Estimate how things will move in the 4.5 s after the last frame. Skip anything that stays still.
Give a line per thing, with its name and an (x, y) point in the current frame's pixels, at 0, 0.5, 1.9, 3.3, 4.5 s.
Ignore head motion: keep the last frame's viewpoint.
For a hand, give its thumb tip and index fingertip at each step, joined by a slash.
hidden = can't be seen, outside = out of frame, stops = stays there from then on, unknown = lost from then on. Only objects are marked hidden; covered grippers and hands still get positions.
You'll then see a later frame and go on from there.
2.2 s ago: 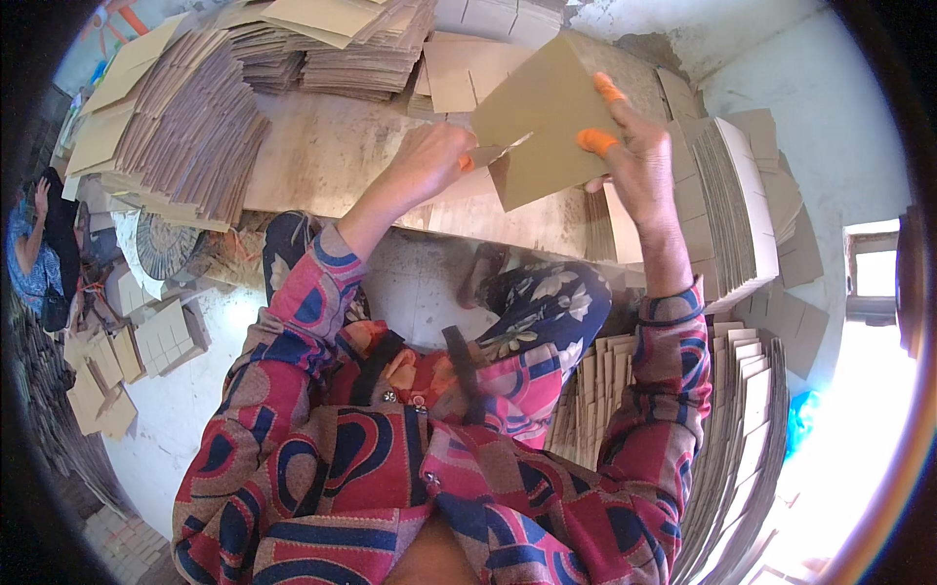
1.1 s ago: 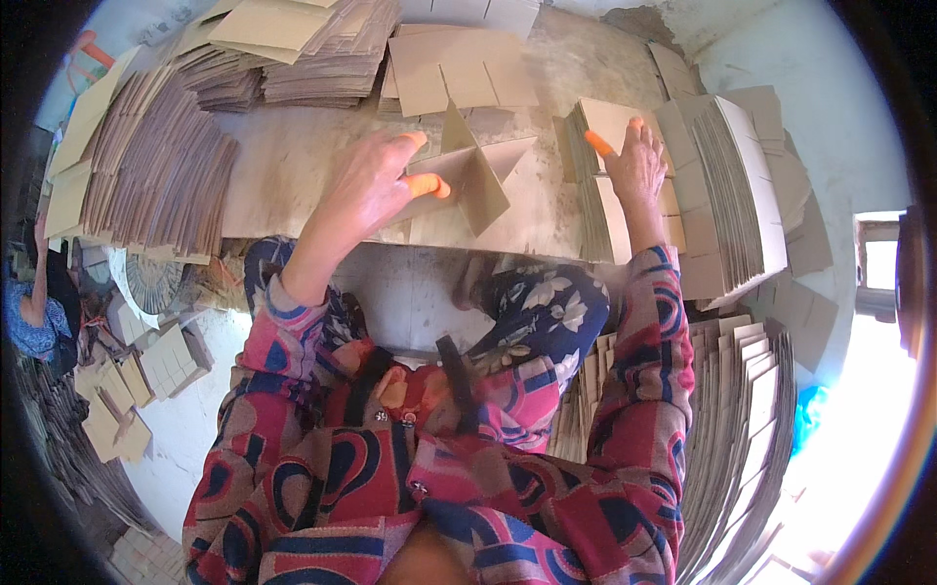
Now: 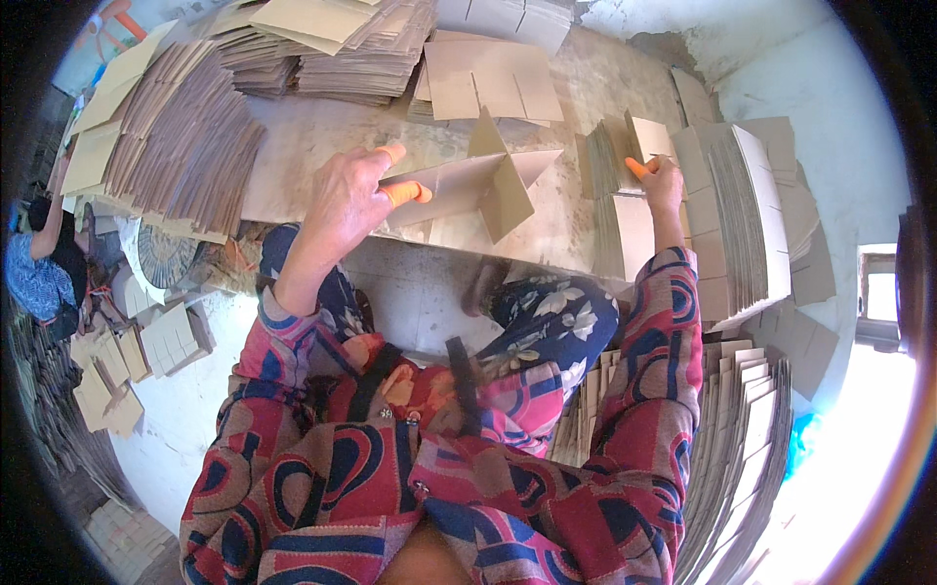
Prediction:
two-slot cardboard sheet: (460, 184) (447, 185) (467, 194) (467, 137) outside
single-slot cardboard sheet: (501, 173) (496, 178) (503, 168) (521, 134) outside
single-slot cardboard sheet: (651, 146) (573, 92) (449, 200) (429, 141) (331, 0)
left hand: (418, 195)/(397, 153) (417, 194)/(405, 167) (439, 196)/(434, 178) (399, 195)/(418, 154) outside/(319, 35)
right hand: (643, 166)/(652, 169) (675, 98)/(691, 64) (471, 203)/(508, 143) (543, 231)/(562, 210) (488, 251)/(496, 234)

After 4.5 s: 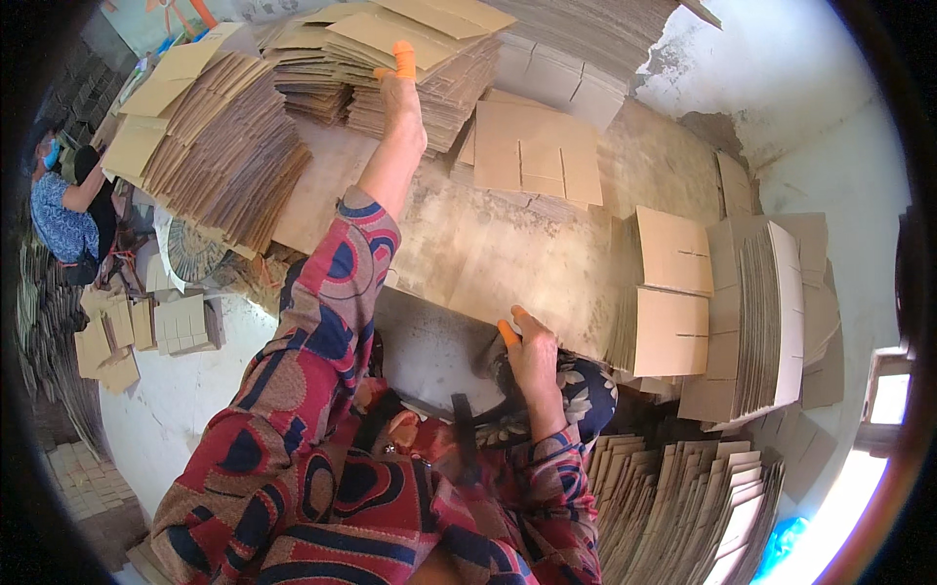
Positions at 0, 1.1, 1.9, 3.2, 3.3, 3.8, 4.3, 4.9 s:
two-slot cardboard sheet: (537, 152) (552, 158) (552, 162) (489, 281) (487, 282) (479, 278) (482, 294) (505, 282)
single-slot cardboard sheet: (674, 250) (674, 250) (686, 250) (612, 243) (592, 248) (548, 251) (528, 286) (531, 274)
left hand: (403, 41)/(378, 74) (514, 215)/(511, 162) (538, 138)/(539, 134) (495, 252)/(489, 247) (496, 251)/(489, 246) (491, 243)/(492, 238) (497, 251)/(501, 246) (489, 283)/(491, 248)
right hand: (505, 324)/(517, 309) (635, 264)/(651, 274) (667, 269)/(668, 260) (681, 271)/(704, 211) (658, 267)/(674, 212) (600, 274)/(608, 222) (557, 287)/(563, 257) (635, 261)/(683, 256)

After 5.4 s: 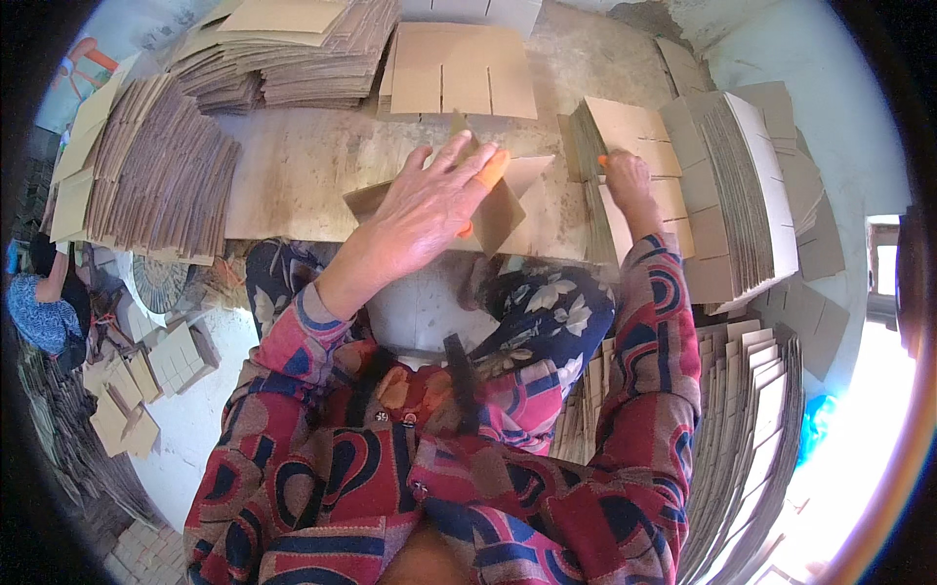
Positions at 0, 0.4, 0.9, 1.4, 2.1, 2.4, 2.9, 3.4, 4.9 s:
two-slot cardboard sheet: (451, 197) (451, 204) (428, 210) (432, 207) (432, 206) (431, 207) (446, 203) (439, 201) outside
single-slot cardboard sheet: (492, 197) (493, 194) (493, 228) (488, 238) (485, 207) (483, 194) (480, 172) (462, 180) outside
single-slot cardboard sheet: (632, 137) (653, 138) (378, 192) (348, 225) (367, 220) (365, 211) (412, 214) (404, 209) outside
left hand: (462, 219)/(494, 155) (398, 211)/(387, 159) (397, 204)/(394, 201) (400, 199)/(396, 195) (398, 198)/(400, 196) (405, 201)/(404, 194) (411, 200)/(400, 196) (398, 207)/(390, 188) (289, 13)/outside
right hand: (611, 163)/(614, 167) (643, 152)/(647, 143) (619, 119)/(640, 52) (569, 145)/(585, 76) (548, 145)/(565, 76) (530, 145)/(529, 87) (465, 226)/(459, 184) (456, 213)/(495, 166) (532, 259)/(536, 242)

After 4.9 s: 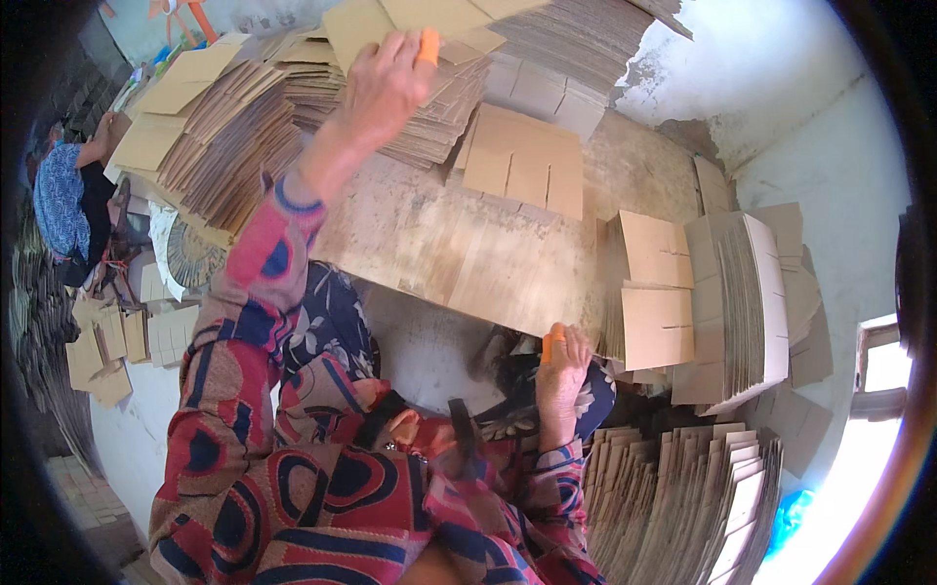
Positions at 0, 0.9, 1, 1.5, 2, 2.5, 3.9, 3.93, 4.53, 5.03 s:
two-slot cardboard sheet: (425, 18) (385, 60) stops
single-slot cardboard sheet: (447, 12) (450, 52) (450, 52) (450, 52) (450, 52) hidden hidden hidden hidden hidden
single-slot cardboard sheet: (366, 29) (382, 66) (382, 66) (382, 66) (382, 66) (382, 66) hidden hidden hidden hidden
two-slot cardboard sheet: (524, 159) (524, 159) (524, 159) (520, 163) (552, 128) (514, 260) (509, 274) stops
single-slot cardboard sheet: (656, 250) (656, 250) (656, 250) (656, 250) (658, 249) (699, 210) (629, 255) (629, 255) (622, 255) (575, 255)
left hand: (410, 71)/(426, 39) (480, 154)/(468, 135) (496, 186)/(483, 165) (513, 203)/(510, 184) (526, 147)/(532, 140) (499, 254)/(493, 251) (503, 259)/(503, 261) stops
right hand: (549, 342)/(557, 327) (603, 315)/(621, 304) (617, 300)/(648, 292) (617, 267)/(634, 273) (635, 265)/(639, 267) (726, 246)/(759, 216) (687, 275)/(706, 230) (685, 276)/(705, 230) (681, 272)/(701, 226) (604, 276)/(615, 233)

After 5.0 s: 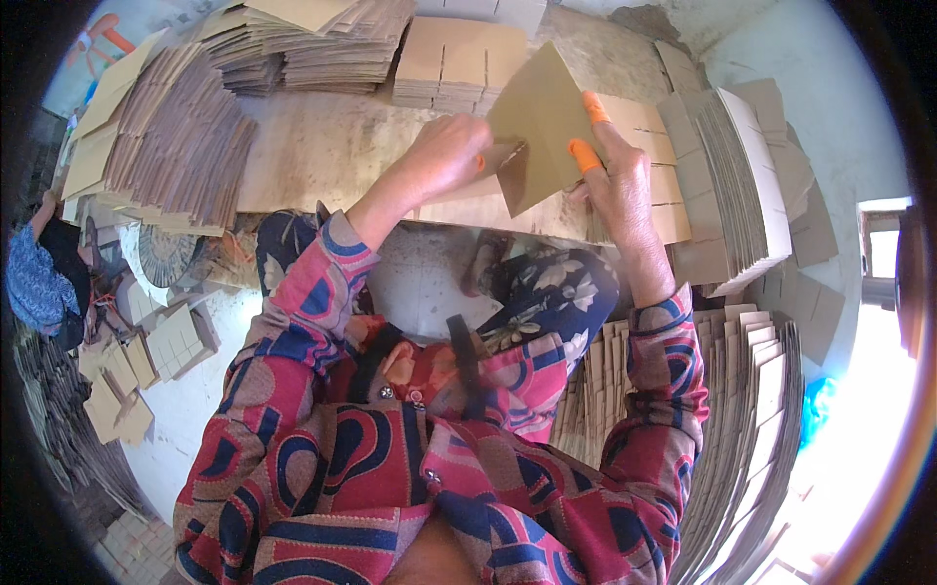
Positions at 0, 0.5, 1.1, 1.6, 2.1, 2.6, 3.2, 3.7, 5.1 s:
single-slot cardboard sheet: (539, 129) (502, 160) (509, 163) (510, 162) (509, 206) (503, 215) (503, 213) (508, 209) (507, 155)
single-slot cardboard sheet: (656, 205) (656, 205) (656, 205) (660, 196) (582, 113) (522, 108) (511, 104) (461, 139) (471, 176)
left hand: (471, 158)/(473, 154) (474, 158)/(469, 151) (445, 165)/(432, 132) (443, 167)/(414, 144) (437, 174)/(428, 149) (422, 165)/(429, 162) (430, 164)/(434, 161) (445, 169)/(445, 160) (451, 189)/(443, 160)
right hand: (577, 151)/(579, 106) (518, 194)/(519, 140) (604, 220)/(636, 210) (660, 205)/(670, 202) (664, 120)/(693, 65) (581, 86)/(593, 36) (564, 75)/(571, 26) (494, 138)/(504, 72) (499, 149)/(536, 116)

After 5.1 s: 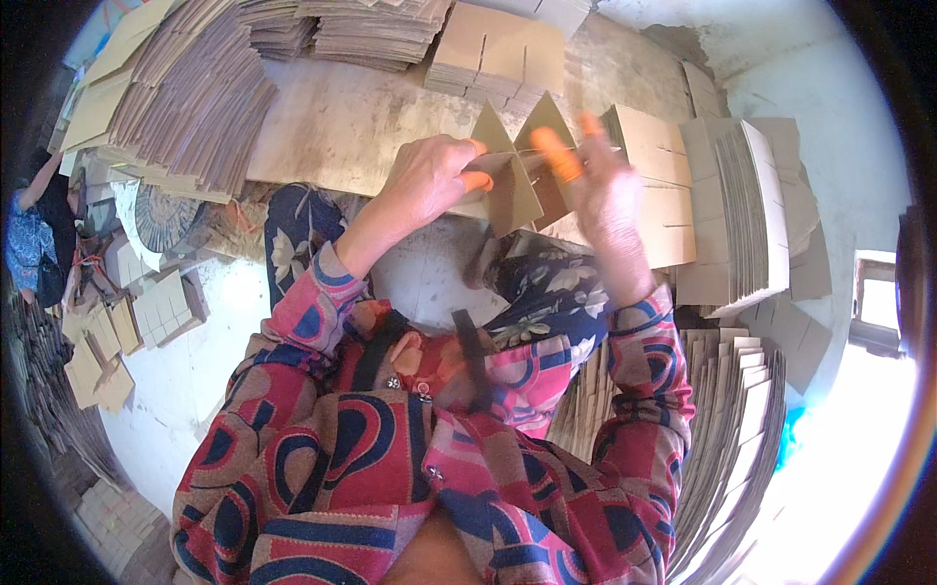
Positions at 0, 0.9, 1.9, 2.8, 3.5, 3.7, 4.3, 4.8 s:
two-slot cardboard sheet: (505, 173) (500, 198) outside outside stops
single-slot cardboard sheet: (548, 158) (533, 204) outside hidden hidden hidden hidden hidden
single-slot cardboard sheet: (505, 173) (479, 196) outside outside stops
single-slot cardboard sheet: (663, 224) (663, 224) (663, 224) (663, 224) (663, 224) (674, 223) (688, 202) (694, 165)
left hand: (484, 183)/(479, 152) (483, 177)/(510, 166) outside outside outside (393, 13)/(389, 11) (506, 93)/(495, 54) (489, 91)/(486, 80)
right hand: (540, 151)/(579, 124) (545, 197)/(537, 182) (505, 249)/(516, 233) (492, 259)/(501, 249) (619, 240)/(660, 235) (623, 242)/(640, 242) (660, 237)/(668, 234) (709, 233)/(730, 226)

